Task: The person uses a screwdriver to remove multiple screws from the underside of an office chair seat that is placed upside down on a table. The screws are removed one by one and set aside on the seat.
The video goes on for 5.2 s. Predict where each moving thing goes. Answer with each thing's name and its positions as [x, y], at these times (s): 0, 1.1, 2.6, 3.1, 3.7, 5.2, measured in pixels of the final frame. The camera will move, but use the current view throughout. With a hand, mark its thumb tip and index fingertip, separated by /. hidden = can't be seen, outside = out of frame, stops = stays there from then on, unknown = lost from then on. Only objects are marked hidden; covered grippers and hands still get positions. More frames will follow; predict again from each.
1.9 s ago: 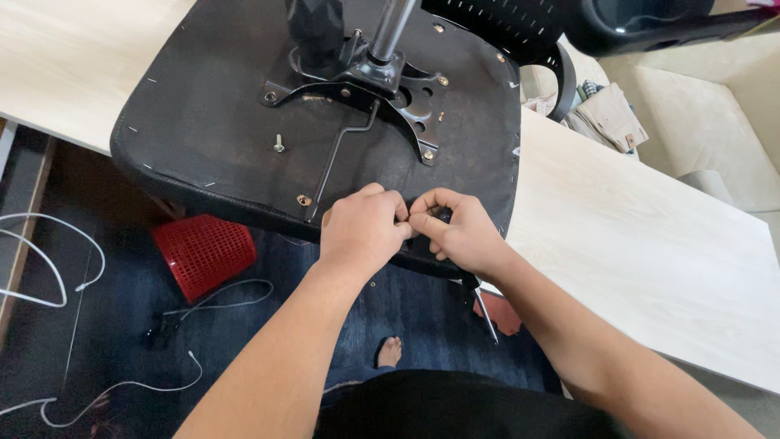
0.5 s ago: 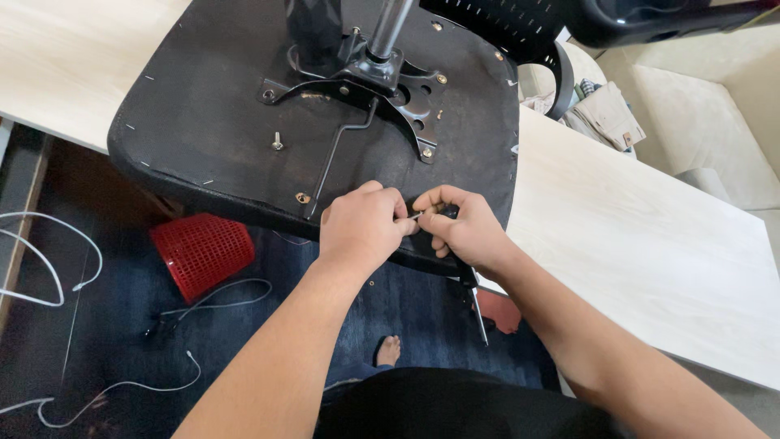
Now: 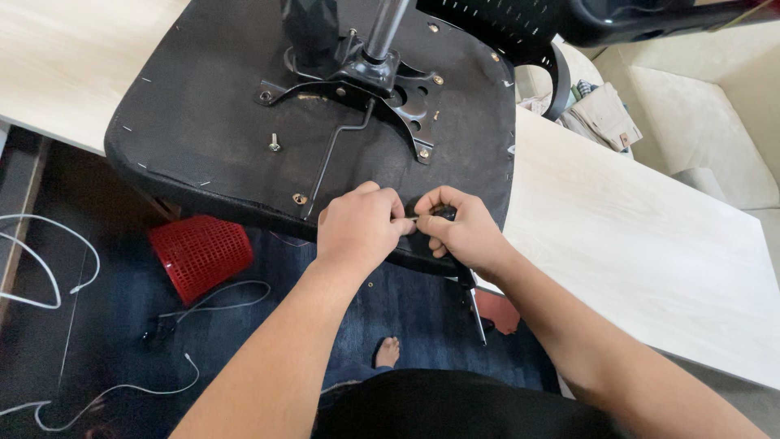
black-handled screwdriver: [467, 279] [461, 276] [467, 284] [452, 297] [446, 300] [543, 212]
black office chair seat with metal post: [330, 115] [330, 115] [338, 116] [345, 119] [351, 119] [355, 121]
long silver screw: [413, 218] [379, 160] [381, 172] stops
left hand: [412, 228]/[397, 221] [368, 171]/[351, 161] [392, 213]/[346, 177] [374, 206]/[336, 165] [375, 191]/[331, 154] [457, 250]/[454, 241]
right hand: [417, 219]/[415, 214] [422, 212]/[423, 216] [456, 219]/[456, 214] [441, 229]/[438, 225] [445, 223]/[441, 223] [579, 148]/[587, 145]

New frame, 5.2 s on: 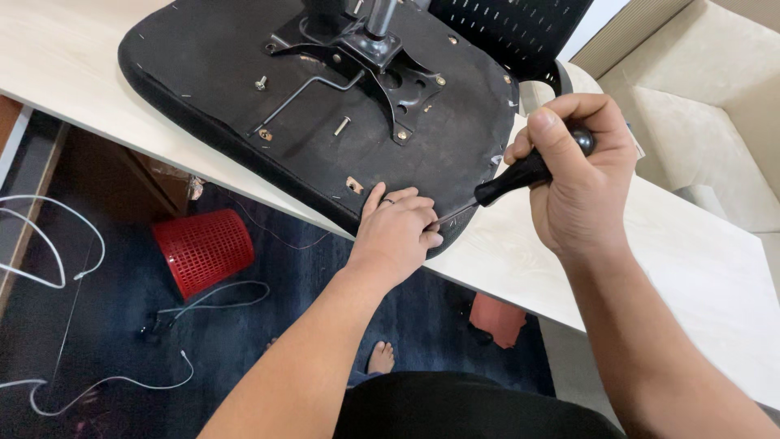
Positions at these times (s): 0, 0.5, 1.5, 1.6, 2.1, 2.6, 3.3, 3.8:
black-handled screwdriver: [506, 183] [488, 188] [487, 182] [478, 183] [458, 183] [461, 174] [475, 173] [474, 166]
left hand: [435, 239]/[433, 231] [438, 243]/[428, 232] [434, 243]/[425, 232] [432, 243]/[425, 233] [433, 243]/[422, 236] [433, 244]/[423, 233] [439, 244]/[429, 233] [478, 206]/[482, 189]
right hand: [538, 117]/[547, 116] [500, 134]/[507, 134] [486, 138]/[499, 128] [479, 148]/[504, 126] [455, 173]/[457, 137] [482, 140]/[469, 112] [521, 136]/[510, 97] [521, 116]/[506, 89]

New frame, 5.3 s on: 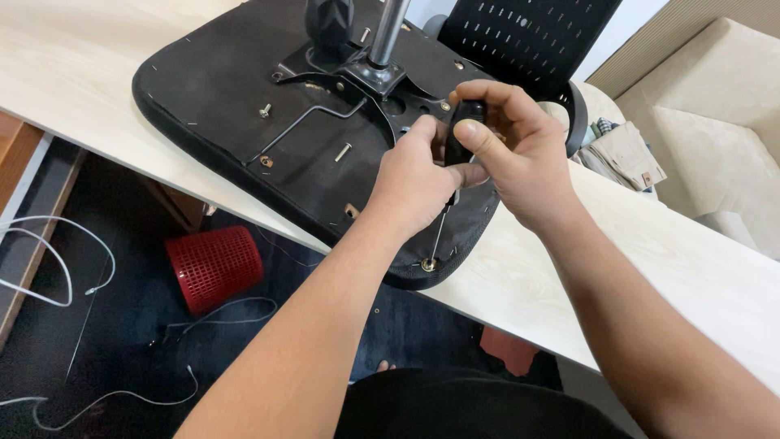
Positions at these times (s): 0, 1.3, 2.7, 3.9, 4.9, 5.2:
black-handled screwdriver: [452, 177] [441, 171] [484, 185] [470, 197] [449, 195] [449, 191]
left hand: [485, 173]/[456, 149] [469, 170]/[449, 147] [423, 257]/[430, 245] [421, 253]/[429, 256] [425, 262]/[427, 258] [426, 263]/[429, 258]
right hand: [463, 127]/[463, 93] [456, 122]/[449, 83] [532, 135]/[534, 109] [517, 148]/[504, 123] [490, 131]/[466, 116] [474, 119]/[462, 105]

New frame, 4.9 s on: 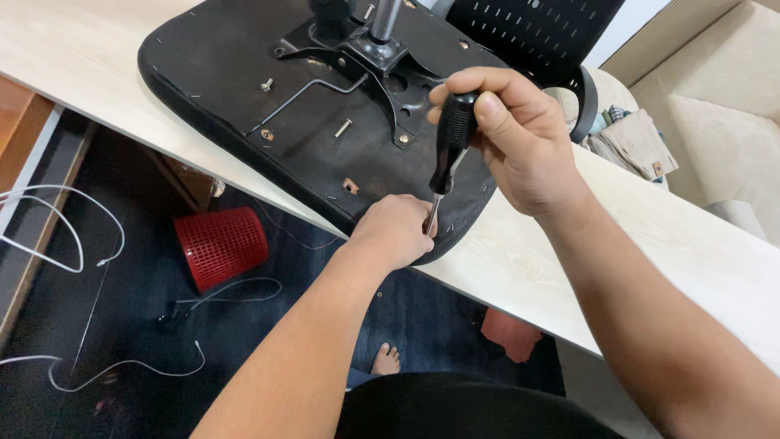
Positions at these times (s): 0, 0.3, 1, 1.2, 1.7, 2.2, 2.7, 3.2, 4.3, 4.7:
black-handled screwdriver: [445, 168] [445, 165] [440, 162] [442, 162] [445, 165] [447, 161] [457, 164] [460, 160] [457, 163] [467, 167]
left hand: [424, 242]/[426, 238] [425, 242]/[428, 238] [427, 238]/[427, 233] [426, 237]/[425, 232] [452, 223]/[448, 206] [459, 207]/[446, 177] [480, 198]/[455, 164] [478, 192]/[456, 168] [482, 181]/[465, 152] [487, 192]/[459, 167]
right hand: [485, 102]/[462, 88] [471, 91]/[460, 78] [462, 90]/[446, 80] [465, 82]/[448, 82] [463, 90]/[456, 81] [470, 90]/[462, 83] [465, 118]/[475, 104] [464, 108]/[467, 84] [494, 122]/[486, 85] [494, 120]/[492, 91]

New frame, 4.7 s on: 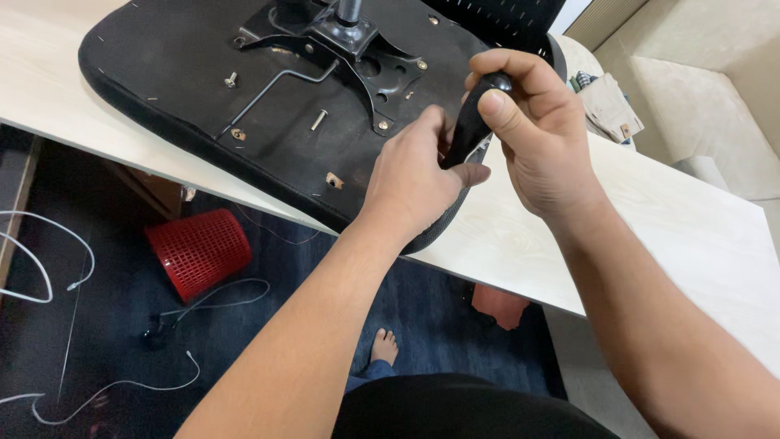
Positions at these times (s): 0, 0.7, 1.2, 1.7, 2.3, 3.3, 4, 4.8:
black-handled screwdriver: [458, 151] [450, 141] [450, 135] [451, 137] [445, 134] [440, 135] [445, 143] [500, 170]
left hand: [481, 175]/[449, 151] [468, 160]/[451, 142] [464, 153]/[449, 132] [470, 155]/[455, 141] [468, 155]/[428, 140] [466, 149]/[429, 127] [473, 147]/[440, 122] [415, 218]/[428, 225]
right hand: [486, 99]/[481, 68] [473, 88]/[471, 50] [467, 78]/[465, 44] [480, 77]/[478, 48] [454, 78]/[458, 36] [455, 72]/[449, 41] [462, 78]/[456, 53] [561, 87]/[548, 73]

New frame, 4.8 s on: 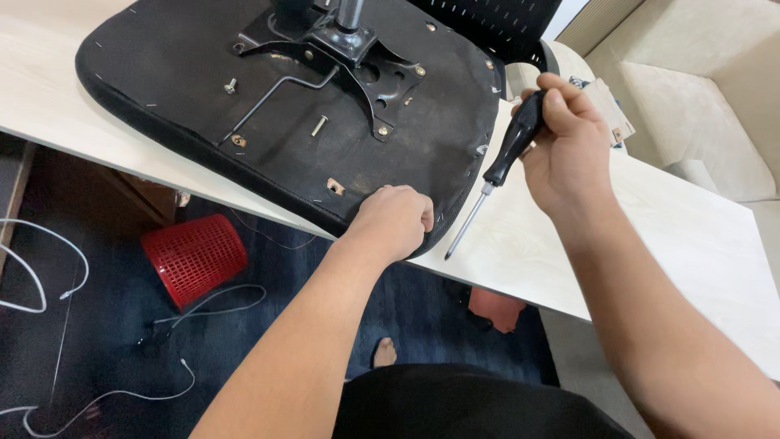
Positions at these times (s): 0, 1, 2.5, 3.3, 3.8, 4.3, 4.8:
black-handled screwdriver: [496, 173] hidden [491, 284] [486, 279] [492, 283] [485, 284] [486, 284]
left hand: [412, 221]/[425, 228] [408, 255]/[411, 214] [407, 241]/[414, 205] stops
right hand: [556, 92]/[543, 78] [415, 235]/[434, 234] [423, 237]/[416, 219] [421, 230]/[429, 223] [422, 234]/[425, 226] [423, 235]/[420, 215] [419, 241]/[418, 218]

